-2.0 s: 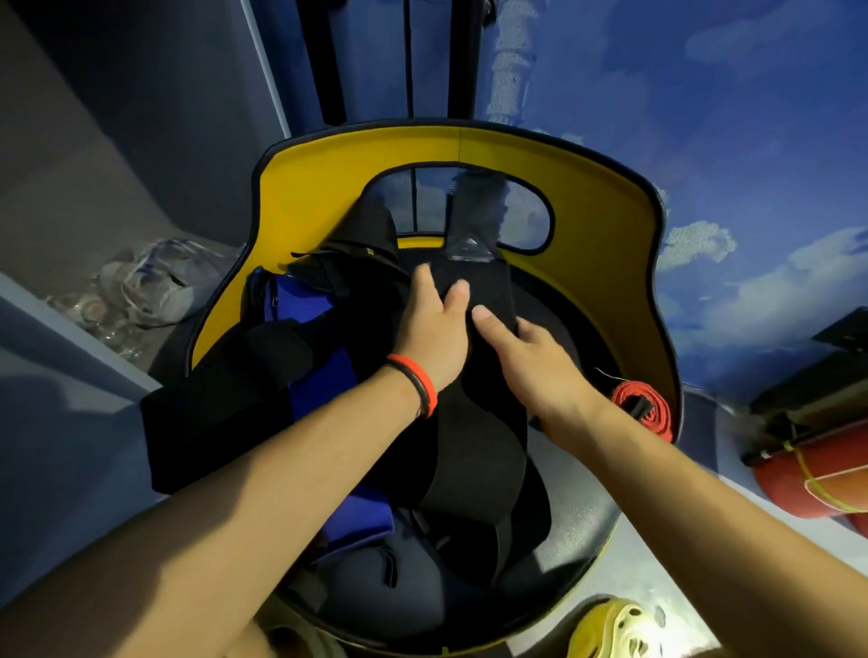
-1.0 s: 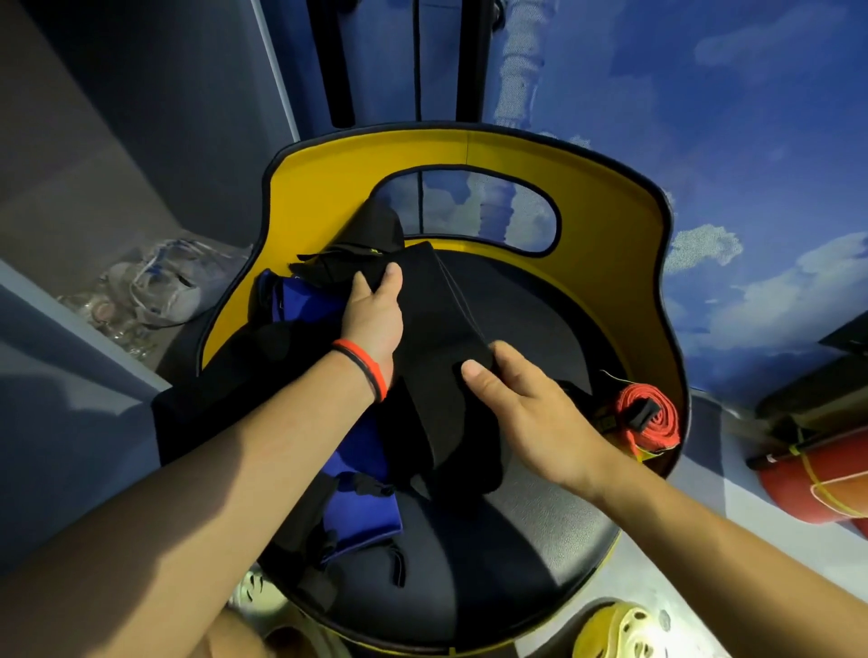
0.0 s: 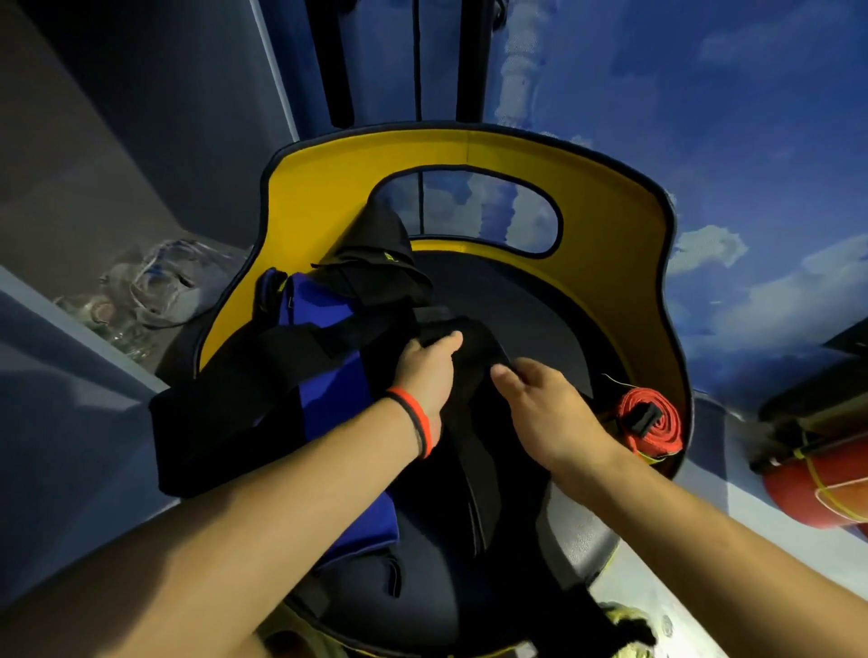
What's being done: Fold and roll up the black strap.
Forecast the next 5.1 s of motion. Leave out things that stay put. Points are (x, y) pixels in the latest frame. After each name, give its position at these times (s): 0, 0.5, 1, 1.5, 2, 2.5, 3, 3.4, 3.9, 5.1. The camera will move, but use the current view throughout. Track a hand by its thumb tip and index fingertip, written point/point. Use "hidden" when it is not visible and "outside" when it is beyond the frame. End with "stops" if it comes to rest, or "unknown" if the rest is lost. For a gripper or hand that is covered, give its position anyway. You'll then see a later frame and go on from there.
black strap with white label: (481, 434) (482, 439) (489, 447) (500, 429) (503, 439) (488, 441) (491, 428) (479, 411) (485, 388) (479, 424)
black wrist brace with yellow logo: (373, 265) (373, 265) (360, 263) (352, 261) (361, 256) stops
left hand: (454, 327)/(440, 335) (424, 311)/(425, 315) (337, 269)/(334, 275) (342, 243)/(279, 236) (436, 511)/(451, 471) (467, 390)/(472, 388) (476, 395)/(453, 362) (459, 402)/(439, 398) (477, 405)/(457, 385) (462, 544)/(444, 485)
right hand: (492, 358)/(486, 386) (503, 429)/(506, 445) (523, 450)/(519, 457) (522, 388)/(517, 395) (517, 360)/(506, 366) (495, 357)/(491, 357) (506, 401)/(510, 412) (487, 381)/(496, 381) (497, 391)/(505, 397) (498, 541)/(521, 525)

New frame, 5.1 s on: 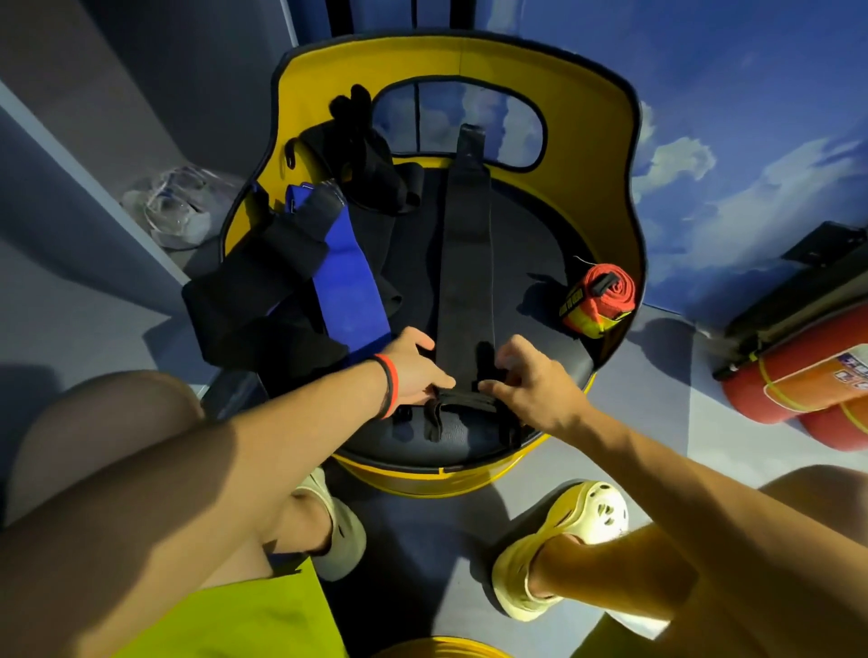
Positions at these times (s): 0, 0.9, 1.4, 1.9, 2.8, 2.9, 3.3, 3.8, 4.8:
black strap with white label: (467, 292) (463, 278) (460, 286) (460, 279) (469, 276) (467, 280) (468, 266) stops
left hand: (452, 385)/(438, 347) (449, 378)/(456, 369) (444, 385)/(449, 385) (453, 399)/(448, 378) (451, 364)/(437, 366) (450, 361)/(434, 362) (454, 362)/(448, 356) (448, 350)/(440, 346) (450, 359)/(448, 330)
right hand: (481, 383)/(500, 372) (475, 394)/(481, 384) (480, 396)/(475, 394) (477, 392)/(472, 381) (485, 383)/(470, 377) (474, 406)/(467, 379) (472, 379)/(465, 361) (476, 377)/(475, 345) (478, 351)/(478, 332)

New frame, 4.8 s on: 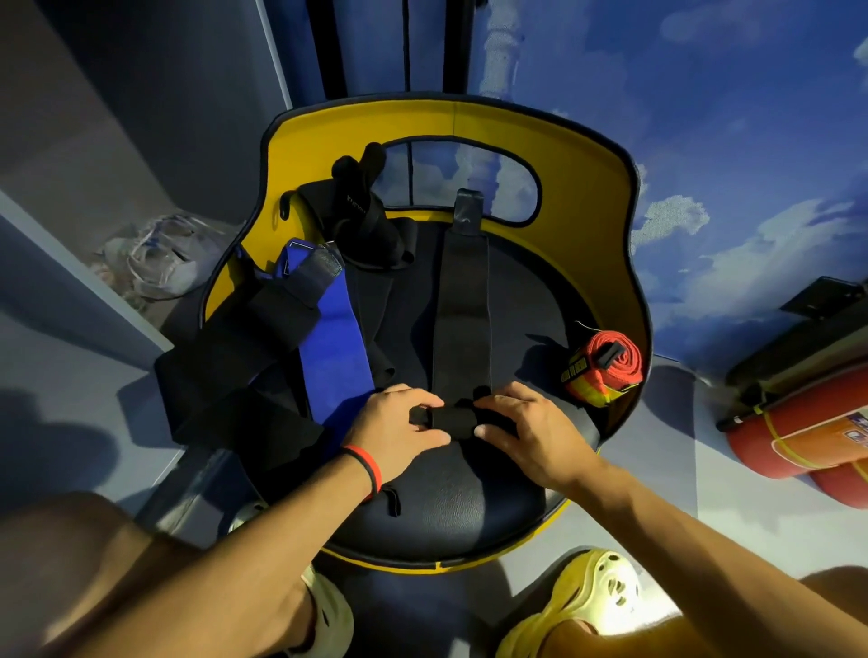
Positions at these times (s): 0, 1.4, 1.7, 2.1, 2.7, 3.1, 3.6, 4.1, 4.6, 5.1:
black strap with white label: (462, 332) (467, 360) (464, 368) (460, 369) (470, 376) (465, 390) (470, 400) (467, 405) (464, 426) (467, 401)
left hand: (447, 434)/(444, 401) (460, 414)/(442, 404) (455, 409)/(432, 435) (459, 389)/(430, 430) (456, 406)/(439, 425) (449, 392)/(429, 436) (467, 425)/(451, 400) (461, 397)/(429, 431) (451, 385)/(443, 389) (442, 345)/(439, 337)
right hand: (477, 425)/(476, 401) (478, 436)/(482, 393) (477, 426)/(487, 403) (475, 453)/(471, 399) (474, 411)/(493, 399) (472, 430)/(490, 401) (475, 386)/(499, 412) (483, 453)/(491, 398) (484, 466)/(468, 404) (473, 431)/(480, 388)

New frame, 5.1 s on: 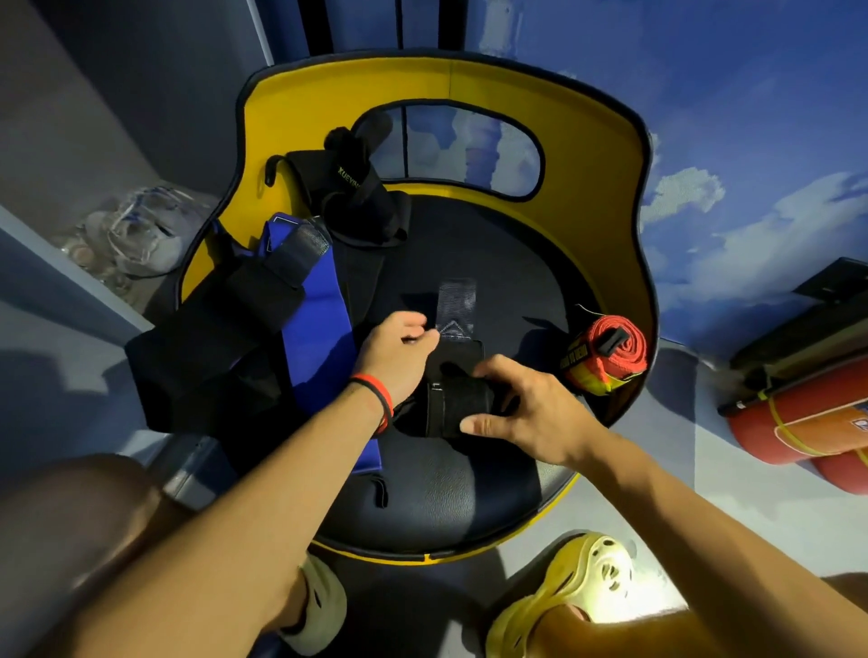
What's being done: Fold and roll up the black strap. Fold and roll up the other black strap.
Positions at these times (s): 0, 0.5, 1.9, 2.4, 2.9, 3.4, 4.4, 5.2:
black strap with white label: (458, 389) (455, 381) (455, 368) (457, 357) (432, 315) (461, 275) (589, 271) (581, 282)
left hand: (434, 330)/(431, 321) (443, 399)/(434, 367) (450, 340)/(443, 349) (453, 336)/(435, 339) (428, 303)/(410, 290) (448, 283)/(443, 275) (484, 329)/(490, 330) (483, 330)/(486, 333)
right hand: (464, 422)/(473, 375) (461, 399)/(481, 375) (460, 357)/(484, 354) (453, 359)/(465, 332) (455, 304)/(450, 286) (479, 277)/(481, 248) (589, 299)/(590, 253) (573, 295)/(582, 267)

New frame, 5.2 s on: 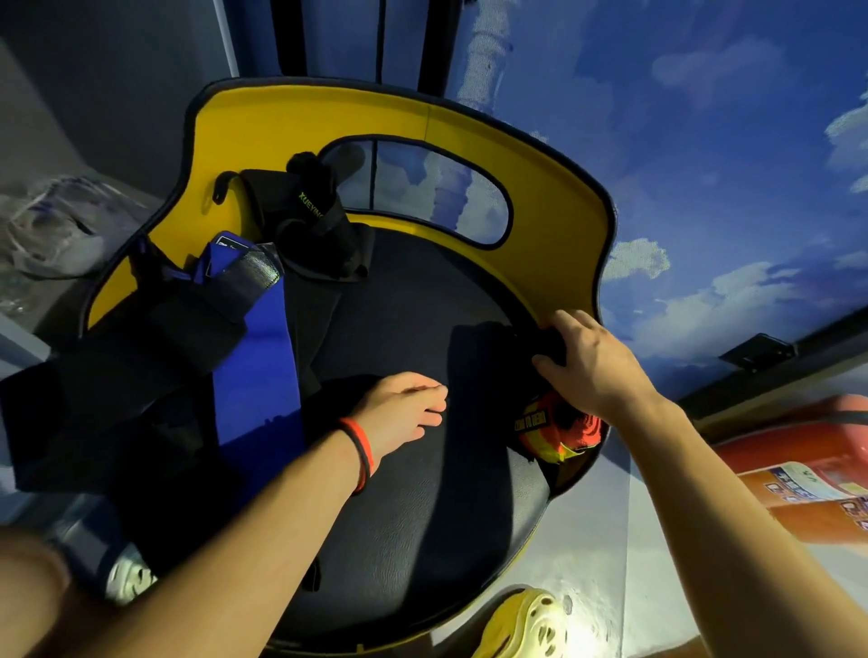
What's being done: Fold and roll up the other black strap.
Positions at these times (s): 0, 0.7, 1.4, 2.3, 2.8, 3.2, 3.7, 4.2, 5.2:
black strap with orange lettering: (136, 366) (151, 358) (184, 336) (294, 338) (289, 356) (301, 313) (378, 373) (384, 359) (367, 343)
blue strap: (258, 380) (258, 380) (258, 380) (258, 380) (258, 380) (258, 380) (258, 380) (258, 380) (169, 375)
left hand: (442, 388)/(444, 390) (225, 379)/(230, 360) (237, 368)/(194, 323) (233, 320)/(246, 309) (241, 324)/(262, 301) (258, 355)/(224, 318) (342, 363)/(356, 328) (360, 395)/(356, 358) (196, 344)/(187, 278)
right hand: (534, 357)/(544, 328) (268, 414)/(297, 361) (298, 359)/(317, 346) (340, 272)/(274, 304) (277, 299)/(266, 314) (381, 292)/(369, 278) (505, 233)/(461, 251) (388, 344)/(419, 242) (366, 336)/(370, 316)

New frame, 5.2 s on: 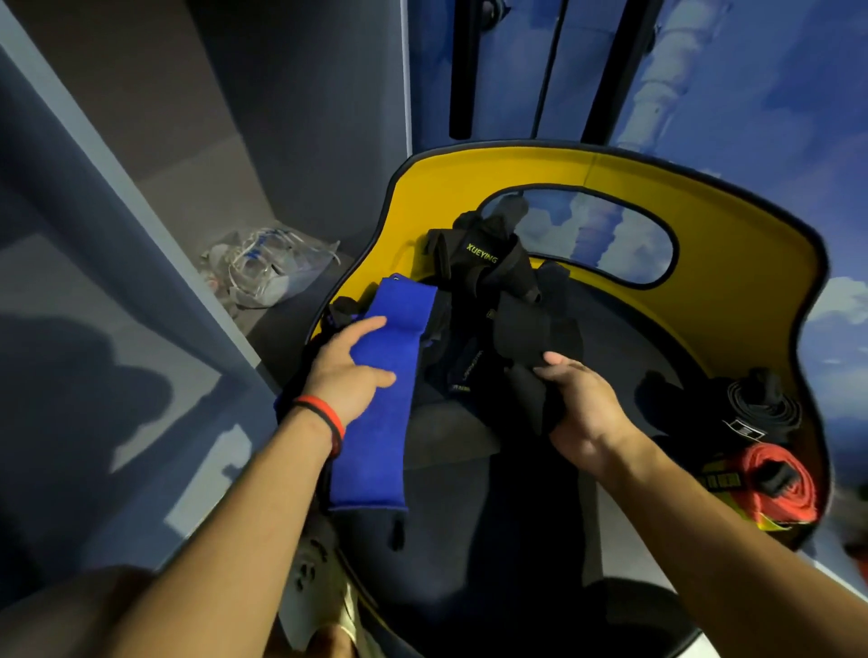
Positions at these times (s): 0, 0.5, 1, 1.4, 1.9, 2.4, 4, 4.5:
black strap with orange lettering: (522, 380) (540, 379) (583, 388) (638, 358) (594, 443) (663, 411) (630, 377) (631, 376)
blue strap: (380, 400) (413, 427) (437, 409) (395, 367) (410, 347) stops
black wrist brace with yellow logo: (481, 261) (481, 261) (481, 261) (481, 261) (543, 291) (497, 284) (552, 265) (552, 265)
left hand: (388, 373)/(384, 316) (418, 399)/(406, 344) (493, 456)/(487, 432) (414, 429)/(442, 403) (583, 323)/(562, 333) (517, 318)/(490, 319) (630, 270)/(656, 298) unknown
right hand: (531, 375)/(532, 355) (580, 363)/(554, 316) (584, 349)/(570, 310) (677, 321)/(664, 296) (573, 386)/(563, 385) (703, 319)/(666, 327) (675, 308)/(627, 300) (653, 317)/(664, 319)

